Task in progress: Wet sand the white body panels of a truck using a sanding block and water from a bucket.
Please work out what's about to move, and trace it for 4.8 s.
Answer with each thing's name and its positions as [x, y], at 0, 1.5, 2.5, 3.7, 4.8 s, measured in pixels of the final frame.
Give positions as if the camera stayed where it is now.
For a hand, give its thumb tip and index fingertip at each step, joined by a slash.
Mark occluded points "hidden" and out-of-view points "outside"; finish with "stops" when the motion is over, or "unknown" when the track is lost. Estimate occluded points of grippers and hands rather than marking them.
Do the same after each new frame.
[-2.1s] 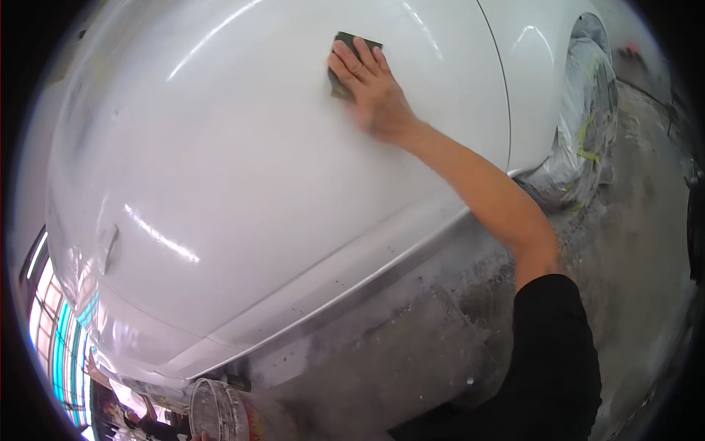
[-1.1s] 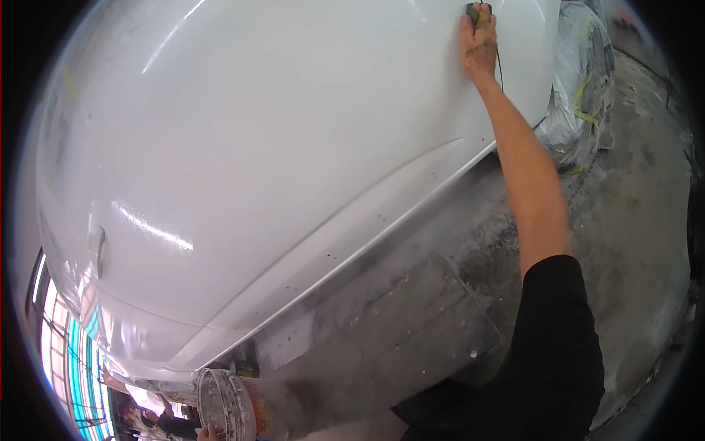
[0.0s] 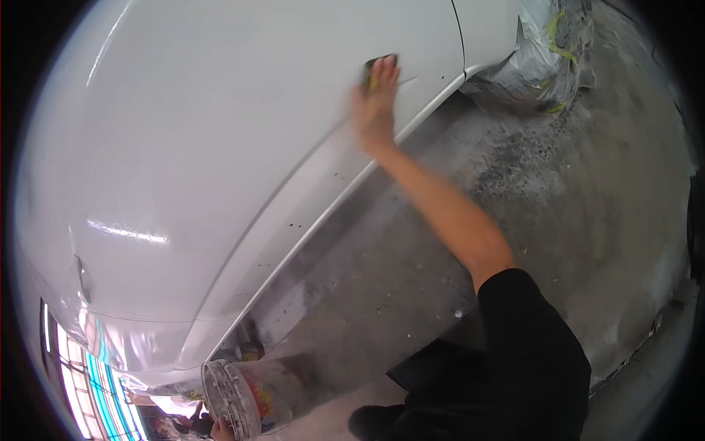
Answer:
dark green sandpaper sheet: [379, 66] [207, 265] [195, 296] [177, 300] [212, 299]
left hand: [221, 416]/[227, 422] [234, 414]/[241, 418] [224, 409]/[231, 408] [216, 410]/[223, 409] [226, 409]/[232, 410]
right hand: [371, 78]/[404, 54] [238, 259]/[217, 269] [211, 294]/[200, 300] [190, 296]/[182, 303] [228, 302]/[216, 304]

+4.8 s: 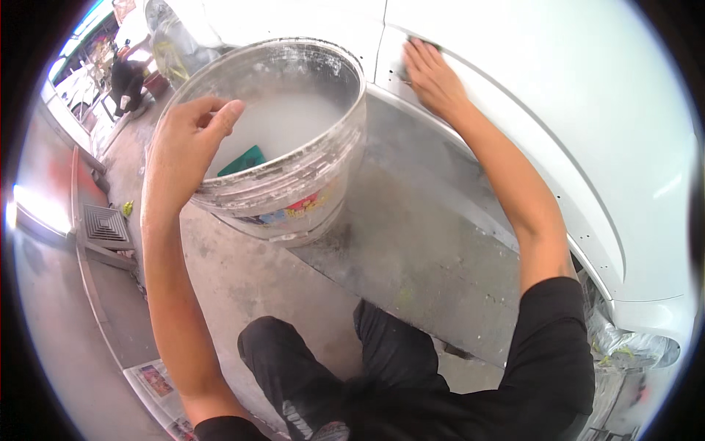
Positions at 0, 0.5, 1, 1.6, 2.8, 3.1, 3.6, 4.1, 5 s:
dark green sandpaper sheet: [423, 47] [430, 53] [506, 109] [577, 190] [567, 184] [614, 258] [623, 279] [610, 244] [583, 203]
yellow cloth: hidden hidden hidden hidden hidden hidden [618, 273] [602, 232] hidden
left hand: [240, 107]/[229, 119] [230, 103]/[222, 113] [225, 92]/[219, 108] [215, 88]/[209, 97] [180, 106]/[177, 117] [198, 93]/[191, 110] [197, 96]/[192, 110] [194, 93]/[191, 105] [198, 104]/[191, 125]
right hand: [422, 74]/[413, 53] [437, 81]/[421, 59] [504, 133]/[495, 107] [572, 210]/[566, 186] [554, 200]/[560, 177] [590, 249]/[611, 245] [612, 266]/[626, 272] [591, 224]/[612, 228] [577, 219]/[577, 196]

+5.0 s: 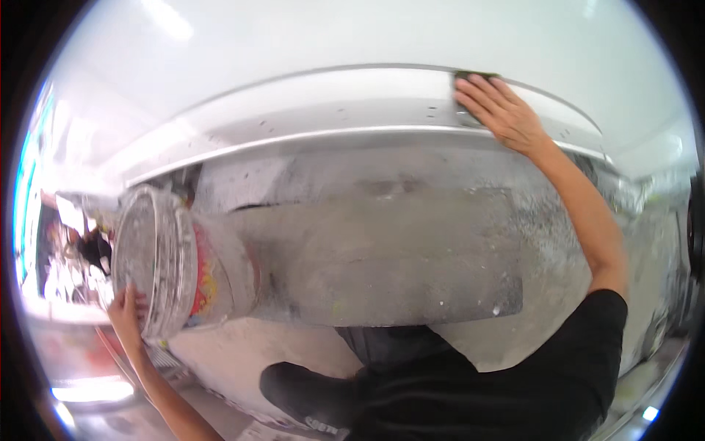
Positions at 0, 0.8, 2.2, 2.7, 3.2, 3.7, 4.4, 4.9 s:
dark green sandpaper sheet: [471, 88] hidden hidden hidden hidden [155, 243] [200, 252] [111, 109]
right hand: [480, 110]/[454, 89] [172, 152]/[180, 138] unknown

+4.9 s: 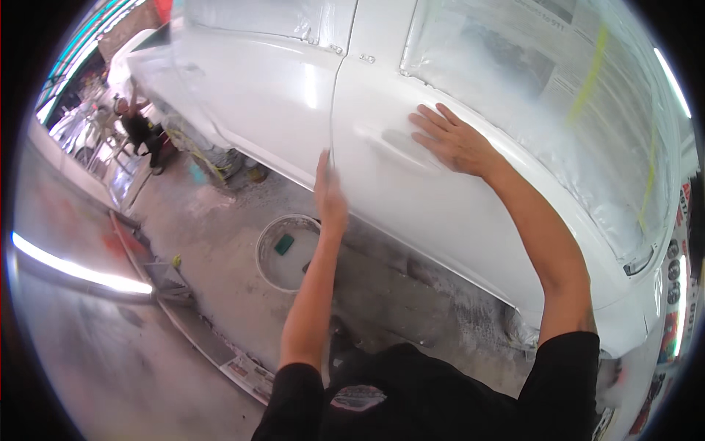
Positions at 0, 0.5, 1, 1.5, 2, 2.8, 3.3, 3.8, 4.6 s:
dark green sandpaper sheet: [328, 211] [402, 104] [374, 87] [315, 60] [306, 62] [348, 189] [380, 263] [438, 347] [417, 339]
left hand: [333, 172]/[326, 155] [427, 123]/[415, 98] [402, 102]/[389, 82] [333, 66]/[321, 53] [322, 75]/[319, 56] [333, 183]/[335, 177] [369, 258]/[375, 251] [308, 290]/[306, 290] [316, 270]/[316, 273]
right hand: [437, 150]/[418, 134] [493, 176]/[475, 159] [492, 172]/[475, 155] [490, 170]/[470, 150] [490, 170]/[468, 151] [487, 167]/[464, 152] [395, 270]/[395, 256] [444, 348]/[448, 346] [427, 343]/[430, 342]

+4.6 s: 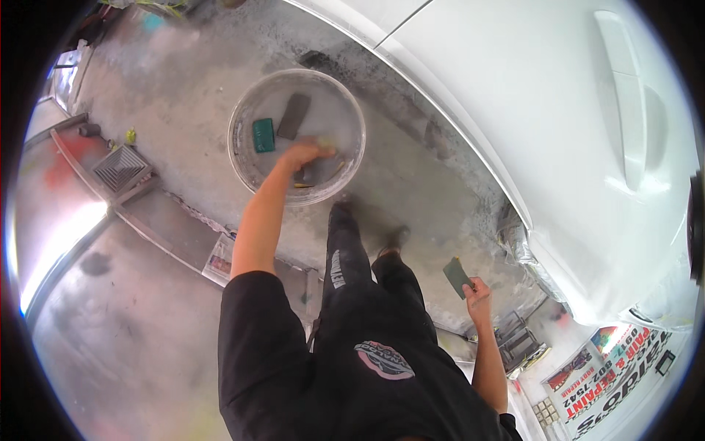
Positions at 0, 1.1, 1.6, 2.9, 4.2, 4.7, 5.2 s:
dark green sandpaper sheet: [457, 277] [470, 284] [475, 295] [465, 321] [443, 343] [441, 328] [469, 320]
yellow cloth: [323, 148] [392, 143] hidden hidden [609, 309] [616, 255] [644, 147]
left hand: [333, 149]/[331, 148] [369, 146]/[375, 116] unknown
right hand: [469, 288]/[471, 286] [475, 296]/[478, 292] [478, 305]/[482, 301] [467, 332]/[467, 331] [440, 351]/[439, 350] [442, 336]/[441, 336] [471, 331]/[470, 329]

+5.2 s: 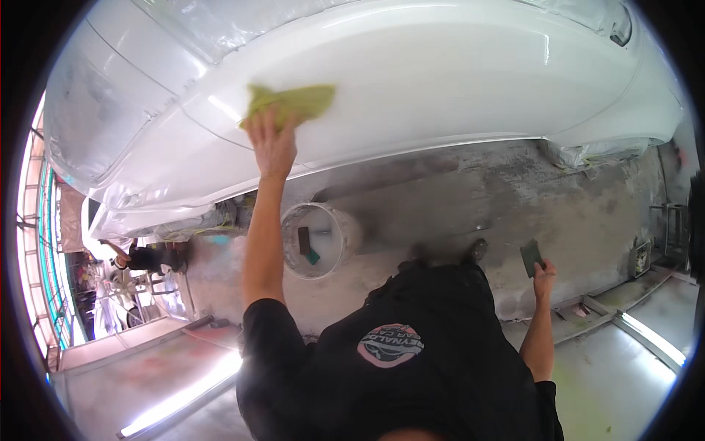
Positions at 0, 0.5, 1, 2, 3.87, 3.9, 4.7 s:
dark green sandpaper sheet: [531, 257] [551, 282] [542, 260] [511, 268] [528, 263] [529, 264] [524, 305]
yellow cloth: [286, 104] [362, 99] [250, 151] [327, 246] [410, 117] [413, 123] [552, 122]
left hand: [289, 128]/[295, 112] [383, 96]/[355, 96] [271, 139]/[252, 153] [336, 241]/[335, 238] [395, 135]/[404, 133] [398, 140]/[407, 138] [540, 128]/[548, 132]
right hand: [541, 265]/[542, 264] [555, 281]/[556, 281] [553, 268]/[556, 264] [526, 279]/[530, 276] [530, 274]/[528, 272] [532, 275]/[530, 273] [527, 315]/[525, 316]

